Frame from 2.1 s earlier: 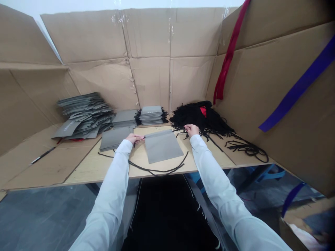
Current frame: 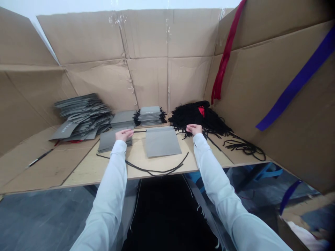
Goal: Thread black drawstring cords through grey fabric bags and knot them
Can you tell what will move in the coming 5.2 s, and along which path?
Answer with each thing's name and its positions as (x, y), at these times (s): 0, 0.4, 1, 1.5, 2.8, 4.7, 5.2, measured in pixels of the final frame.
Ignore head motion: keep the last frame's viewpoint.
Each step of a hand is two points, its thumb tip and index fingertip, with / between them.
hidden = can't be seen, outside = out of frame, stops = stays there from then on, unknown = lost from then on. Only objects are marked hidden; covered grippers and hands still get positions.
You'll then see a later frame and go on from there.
grey fabric bag with black drawstring: (162, 142) (160, 141) (155, 146) (153, 146) (147, 147) (148, 150) (152, 145)
loose black cords: (154, 172) (154, 172) (154, 172) (154, 172) (154, 172) hidden (106, 140)
left hand: (134, 132)/(132, 130) (130, 132)/(129, 130) (133, 134)/(133, 129) (179, 135)/(179, 130) (167, 136)/(167, 137) (169, 136)/(168, 136) (165, 136)/(168, 136)
right hand: (187, 127)/(188, 126) (187, 127)/(187, 127) (178, 131)/(179, 131) (179, 129)/(178, 129) (171, 134)/(170, 134) unknown

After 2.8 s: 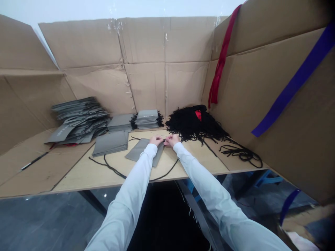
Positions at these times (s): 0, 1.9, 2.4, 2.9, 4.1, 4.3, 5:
grey fabric bag with black drawstring: (141, 151) (143, 154) (147, 150) hidden (158, 161) stops
loose black cords: (155, 179) hidden (99, 144) (103, 141) stops

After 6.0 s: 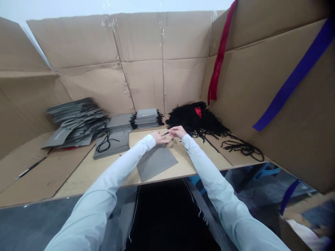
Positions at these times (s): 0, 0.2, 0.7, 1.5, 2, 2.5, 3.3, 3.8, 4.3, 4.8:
grey fabric bag with black drawstring: (157, 161) (158, 161) (174, 146) (173, 142) (172, 142) (173, 141) (174, 142) (176, 143) (177, 144) (178, 145)
left hand: (164, 140)/(169, 140) (163, 138)/(165, 130) (162, 129)/(159, 126) (148, 136)/(145, 135) (150, 136)/(148, 134) (151, 138)/(148, 135) (151, 137)/(149, 135) (153, 138)/(149, 135) (153, 139)/(148, 137) (150, 136)/(149, 136)
right hand: (167, 131)/(169, 132) (166, 132)/(168, 133) (160, 127)/(161, 127) (152, 134)/(151, 135) (151, 136)/(151, 136) (151, 137)/(153, 134) (154, 129)/(150, 137) (152, 138)/(152, 137) (151, 140)/(152, 140) (152, 138)/(154, 137)

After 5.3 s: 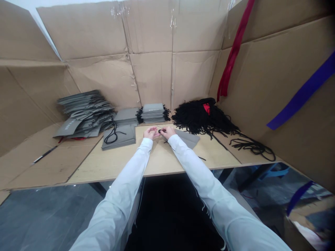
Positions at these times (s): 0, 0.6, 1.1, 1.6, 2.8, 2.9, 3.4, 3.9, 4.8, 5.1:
right hand: (160, 131)/(160, 132) (159, 134)/(159, 134) (158, 138)/(160, 134) (160, 137)/(160, 137) (159, 133)/(159, 138) (159, 134)/(159, 138) (161, 135)/(161, 139) (161, 135)/(162, 138) (158, 136)/(158, 135) (159, 135)/(160, 136)

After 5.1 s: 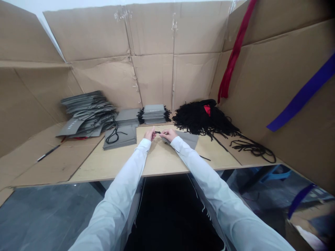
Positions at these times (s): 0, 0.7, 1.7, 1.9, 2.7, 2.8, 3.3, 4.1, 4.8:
left hand: (155, 127)/(155, 135) (157, 129)/(155, 135) (159, 137)/(159, 134) (159, 137)/(159, 135) (160, 137)/(157, 141) (159, 138)/(157, 142) (158, 131)/(158, 134) (164, 137)/(163, 135) (162, 138)/(162, 135)

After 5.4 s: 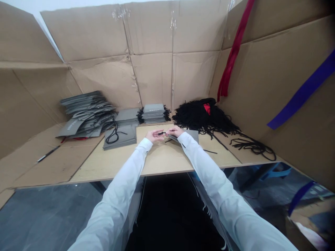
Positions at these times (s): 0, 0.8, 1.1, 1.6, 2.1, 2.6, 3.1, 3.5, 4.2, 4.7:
grey fabric bag with black drawstring: (188, 137) (188, 138) (189, 137) (189, 137) (169, 141) (147, 132) (146, 134) (146, 134) (146, 136) (148, 136)
left hand: (164, 140)/(163, 131) (163, 136)/(163, 134) (162, 135)/(162, 134) (158, 131)/(161, 130) (155, 129)/(154, 128) (130, 126)/(131, 123) (163, 143)/(164, 138) (167, 146)/(164, 135) (167, 141)/(165, 136) (165, 141)/(164, 139)
right hand: (166, 133)/(166, 136) (165, 134)/(165, 138) (166, 134)/(166, 137) (166, 135)/(167, 138) (164, 130)/(163, 127) (165, 145)/(163, 135) (169, 141)/(167, 140) (169, 139)/(169, 139) (172, 135)/(174, 134) (174, 136)/(175, 134)

